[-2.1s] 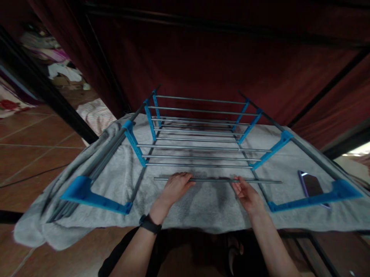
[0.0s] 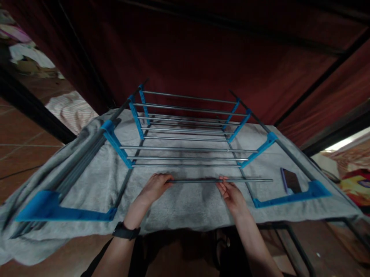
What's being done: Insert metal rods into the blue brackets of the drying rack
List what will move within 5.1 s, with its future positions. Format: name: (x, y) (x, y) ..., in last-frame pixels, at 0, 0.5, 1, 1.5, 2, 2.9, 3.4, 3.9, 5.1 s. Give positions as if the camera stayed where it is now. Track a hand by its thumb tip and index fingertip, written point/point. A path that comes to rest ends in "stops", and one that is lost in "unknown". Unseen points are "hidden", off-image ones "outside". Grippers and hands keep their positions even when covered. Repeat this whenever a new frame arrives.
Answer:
grey metal rod: (213, 181) (207, 181) (200, 181) (195, 182) (195, 181) (193, 182) stops
left hand: (171, 184)/(175, 182) (182, 185)/(185, 183) (173, 184)/(176, 183) (173, 186)/(174, 184) (175, 184)/(175, 184) (176, 184)/(175, 183) (176, 184)/(176, 184) (177, 186)/(176, 188) (178, 185)/(179, 183)
right hand: (223, 181)/(226, 180) (222, 180)/(224, 180) (245, 179)/(246, 177) (254, 180)/(252, 178) (253, 180)/(252, 179) (252, 180)/(251, 178) (250, 178)/(250, 178) (247, 179)/(250, 178) (237, 178)/(241, 178)

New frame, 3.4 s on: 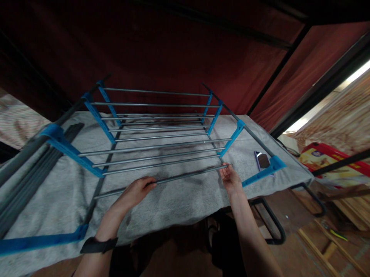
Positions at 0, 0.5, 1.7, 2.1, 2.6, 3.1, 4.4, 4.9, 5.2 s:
grey metal rod: (174, 178) (175, 179) (172, 179) (174, 178) (176, 178) (185, 175) (191, 170) (186, 171) (181, 173)
left hand: (156, 185)/(156, 184) (157, 187)/(157, 188) (158, 185)/(160, 183) (161, 184)/(164, 181) (164, 185)/(168, 181) (156, 185)/(161, 181) (129, 170)/(129, 171) (131, 169)/(132, 171) (141, 170)/(140, 172)
right hand: (228, 165)/(228, 165) (226, 167)/(227, 165) (217, 167)/(220, 166) (209, 169)/(212, 169) (199, 174)/(202, 173) (206, 170)/(209, 171) (213, 170)/(213, 167) (206, 172)/(206, 169) (202, 172)/(203, 170)

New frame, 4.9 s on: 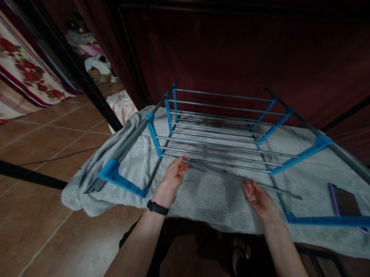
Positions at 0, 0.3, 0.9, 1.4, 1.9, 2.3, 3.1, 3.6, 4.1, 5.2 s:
grey metal rod: (230, 175) (224, 175) (219, 174) (213, 172) (205, 169) (203, 168) (214, 175) (221, 182) (201, 165) (199, 158)
left hand: (184, 157)/(184, 158) (191, 159)/(190, 161) (201, 167)/(202, 167) (200, 166)/(200, 167) (192, 162)/(190, 163) (198, 165)/(197, 165) (211, 173)/(208, 174) (218, 174)/(213, 177) (206, 162)/(202, 162) (211, 159)/(210, 158)
right hand: (251, 183)/(252, 180) (247, 182)/(248, 180) (244, 181)/(246, 180) (249, 182)/(249, 180) (275, 187)/(277, 185) (272, 186)/(276, 184) (253, 184)/(256, 184) (253, 193)/(253, 193) (252, 199)/(253, 195) (251, 206)/(246, 206)

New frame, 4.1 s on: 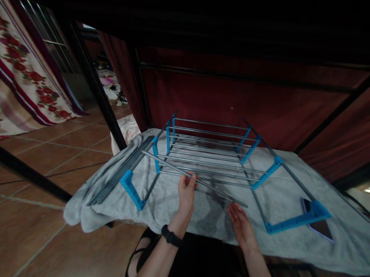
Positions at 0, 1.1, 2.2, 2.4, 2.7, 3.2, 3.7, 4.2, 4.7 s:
grey metal rod: (193, 178) (192, 173) (210, 178) (212, 181) (212, 184) (206, 195) (204, 199) (201, 198) (201, 197)
left hand: (196, 175)/(194, 176) (199, 172)/(199, 172) (202, 187)/(201, 187) (204, 189)/(203, 188) (202, 189)/(200, 188) (198, 198)/(196, 197) (194, 200)/(193, 200) (194, 199)/(194, 198) (196, 200)/(196, 196)
right hand: (236, 210)/(237, 207) (235, 217)/(233, 219) (228, 210)/(225, 211) (230, 208)/(227, 210) (231, 208)/(230, 209) (242, 204)/(242, 204) (256, 199)/(256, 203) (252, 201)/(253, 204) (256, 202)/(255, 204)

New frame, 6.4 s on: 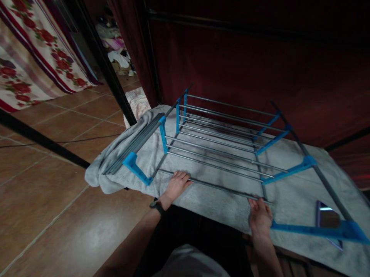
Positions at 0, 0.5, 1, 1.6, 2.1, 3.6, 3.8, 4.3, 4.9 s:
grey metal rod: (207, 184) (208, 182) (211, 181) (214, 183) (217, 184) (214, 183) stops
left hand: (192, 183)/(191, 180) (193, 182)/(191, 179) (193, 181)/(193, 176) (183, 171)/(185, 172) (169, 168)/(171, 168) (185, 172)/(182, 174) (191, 174)/(189, 176) (199, 179)/(195, 179) (198, 178)/(193, 179)
right hand: (259, 199)/(262, 206) (244, 193)/(247, 198) (239, 191)/(240, 192) (242, 196)/(245, 195) (243, 196)/(246, 197) (242, 195)/(245, 196) (241, 195)/(245, 197) (242, 195)/(244, 196) (239, 192)/(241, 193)

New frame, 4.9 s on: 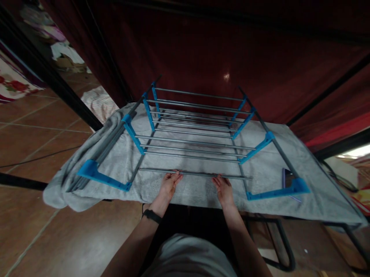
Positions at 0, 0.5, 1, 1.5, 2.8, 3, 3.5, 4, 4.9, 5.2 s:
grey metal rod: (195, 173) (191, 173) (187, 171) (186, 171) (189, 171) (189, 171) (190, 172) (189, 171) (192, 172) (197, 173)
left hand: (179, 173)/(175, 174) (179, 173)/(175, 173) (184, 172)/(181, 172) (182, 171)/(178, 174) (189, 172)/(183, 174) (189, 172)/(183, 175) (187, 171)/(182, 175) (186, 172)/(181, 175) (190, 171)/(187, 175) (166, 167)/(167, 168)
right hand: (219, 177)/(220, 177) (211, 176)/(214, 176) (209, 175)/(211, 176) (239, 176)/(236, 176) (226, 175)/(227, 176) (225, 175)/(226, 176) (228, 176)/(228, 176) (243, 175)/(240, 176) (217, 177)/(220, 176) (221, 179)/(224, 178)

